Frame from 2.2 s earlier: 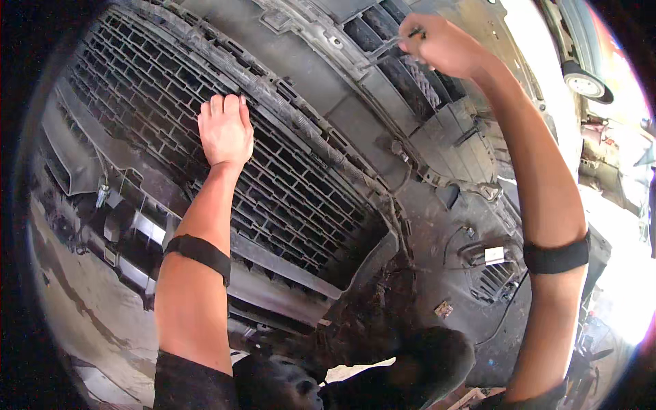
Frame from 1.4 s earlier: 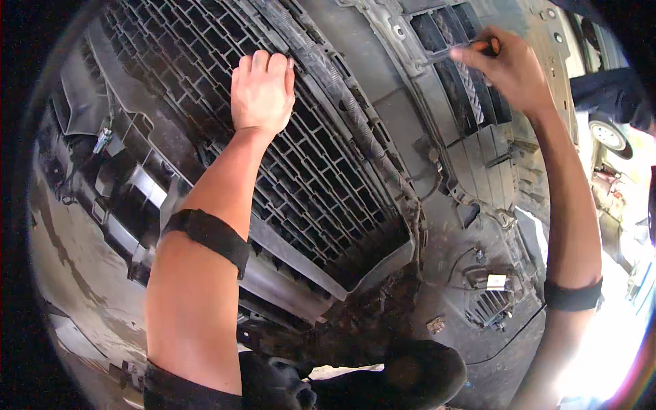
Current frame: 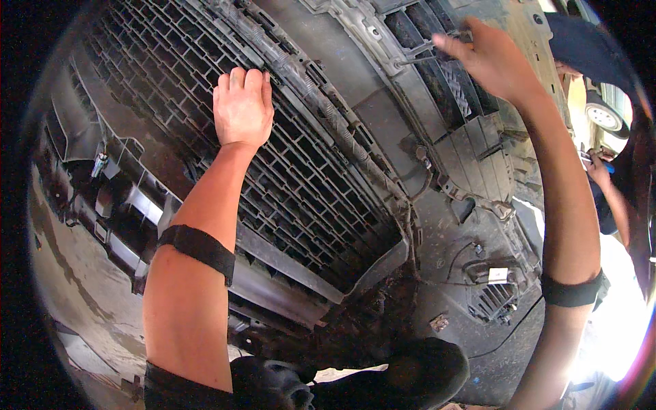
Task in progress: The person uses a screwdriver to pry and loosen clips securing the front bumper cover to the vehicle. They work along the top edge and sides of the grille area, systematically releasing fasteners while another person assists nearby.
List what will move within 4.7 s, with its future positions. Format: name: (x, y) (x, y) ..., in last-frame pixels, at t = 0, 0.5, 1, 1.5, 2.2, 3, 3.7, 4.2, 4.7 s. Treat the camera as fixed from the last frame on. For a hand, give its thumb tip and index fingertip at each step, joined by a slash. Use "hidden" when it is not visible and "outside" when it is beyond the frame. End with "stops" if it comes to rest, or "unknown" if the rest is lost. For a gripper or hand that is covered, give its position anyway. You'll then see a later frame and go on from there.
black and orange screwdriver: (447, 45) (448, 46) (444, 58) (444, 67) (466, 77) (444, 110) (438, 94) (427, 197) (461, 341)
left hand: (267, 75)/(257, 82) (266, 76)/(256, 83) (266, 77)/(256, 83) (266, 77)/(256, 82) (266, 77)/(257, 83) (259, 82)/(251, 90) (251, 83)/(245, 91) (246, 76)/(237, 84) (257, 59)/(241, 60)
right hand: (451, 39)/(462, 44) (452, 50)/(462, 48) (460, 57)/(461, 50) (460, 69)/(471, 64) (418, 73)/(440, 70) (403, 75)/(407, 78) (389, 61)/(389, 65) (367, 208)/(371, 202) (430, 345)/(433, 341)

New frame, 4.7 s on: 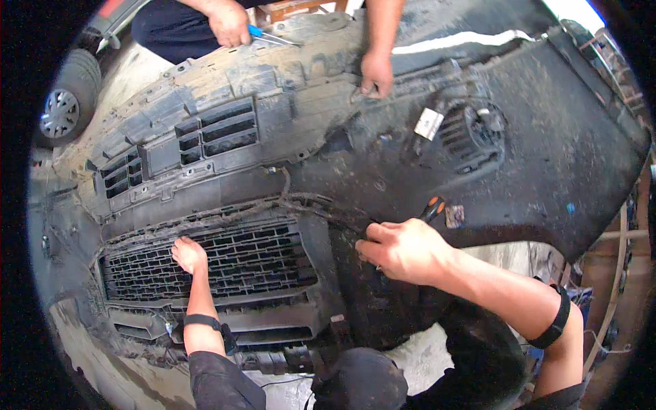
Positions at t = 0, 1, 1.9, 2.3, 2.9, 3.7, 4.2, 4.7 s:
black and orange screwdriver: (422, 218) (295, 274) (334, 255) (271, 180) (255, 201) (234, 80) (217, 89) (217, 89)
left hand: (183, 236)/(181, 243) (280, 258)/(283, 277) (209, 200)/(200, 206) (204, 195)/(196, 210) (204, 196)/(197, 212) (205, 202)/(197, 214) stops
right hand: (376, 258)/(376, 253) (284, 296)/(280, 276) (340, 268)/(345, 252) (267, 188)/(276, 171) (256, 209)/(262, 193) (231, 84)/(238, 73) (212, 92)/(219, 83) (213, 91)/(221, 82)

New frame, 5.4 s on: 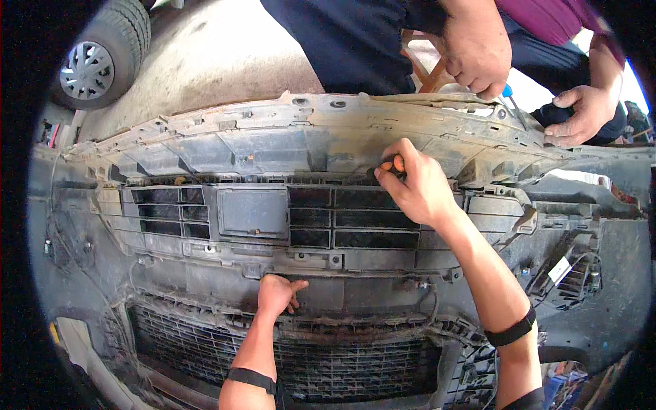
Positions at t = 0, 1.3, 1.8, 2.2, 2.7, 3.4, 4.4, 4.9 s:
black and orange screwdriver: (385, 168) (353, 162) (364, 151) (361, 151) (350, 151) (352, 159) (357, 154) (363, 142)
left hand: (306, 283)/(295, 299) (309, 279)/(295, 295) (310, 275)/(299, 289) (304, 278)/(292, 284) (291, 284)/(291, 294) (282, 283)/(284, 296) (279, 281)/(282, 297) (278, 280)/(281, 297)
right hand: (381, 173)/(393, 157) (361, 156)/(355, 153) (354, 143)/(368, 125) (335, 135)/(370, 126) (339, 144)/(348, 129) (350, 125)/(353, 117) (364, 145)/(360, 131) (375, 135)/(372, 125)

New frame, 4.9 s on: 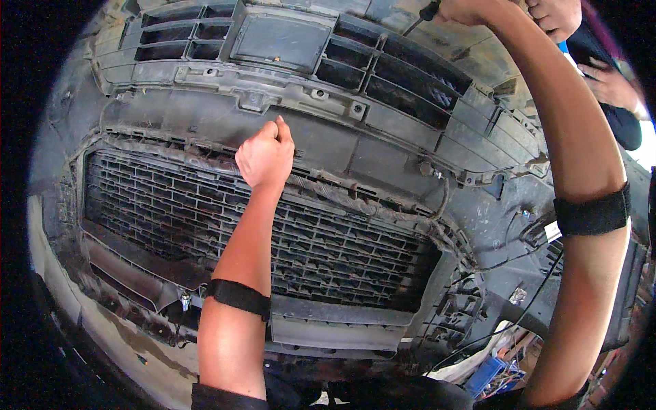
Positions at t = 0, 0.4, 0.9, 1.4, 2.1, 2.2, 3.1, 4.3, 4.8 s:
black and orange screwdriver: (428, 12) (421, 10) (421, 11) (421, 12) (427, 23) (427, 25) (426, 25) (447, 51) (456, 61)
right hand: (444, 10)/(442, 4) outside outside outside (434, 20)/(449, 27) (424, 12)/(444, 14) (441, 22)/(436, 19) (403, 32)/(410, 32) (398, 34)/(411, 35)

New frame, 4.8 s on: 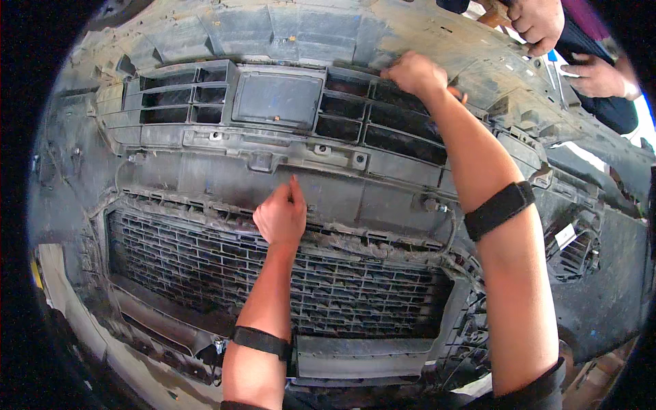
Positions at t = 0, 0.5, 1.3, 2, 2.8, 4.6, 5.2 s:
black and orange screwdriver: (447, 90) (386, 170) (258, 305) (306, 275) (270, 163) (280, 141) (285, 142)
left hand: (294, 178)/(288, 202) (293, 169)/(286, 192) (242, 295)/(247, 307) (186, 171)/(183, 180) (180, 173)/(179, 183) stops
right hand: (387, 73)/(400, 70) (353, 187)/(354, 178) (254, 331)/(261, 304) (314, 289)/(302, 272) (275, 174)/(278, 155) (277, 142)/(292, 134) (282, 140)/(298, 135)

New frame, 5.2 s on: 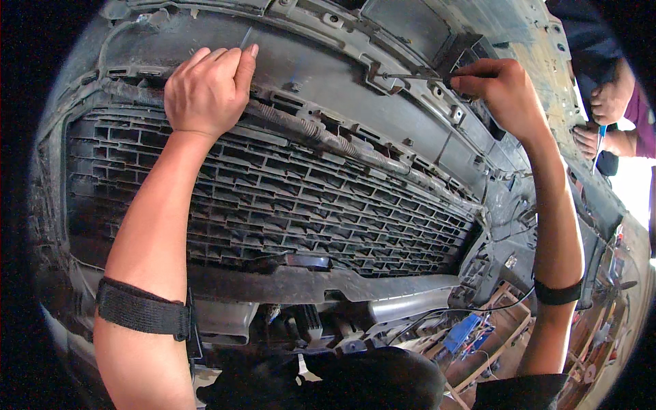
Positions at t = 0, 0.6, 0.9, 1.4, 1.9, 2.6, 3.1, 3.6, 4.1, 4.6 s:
black and orange screwdriver: (447, 79) (449, 81) (439, 80) (438, 71) (433, 70) (444, 68) (448, 70) (429, 86) (440, 71) (448, 74)
right hand: (459, 80)/(459, 80) (461, 79)/(462, 78) (455, 84)/(467, 85) (445, 59)/(442, 50) (443, 76)/(446, 56) (464, 65)/(466, 54) (480, 65)/(478, 55) (429, 101)/(425, 86) (457, 66)/(451, 52) (464, 72)/(471, 60)

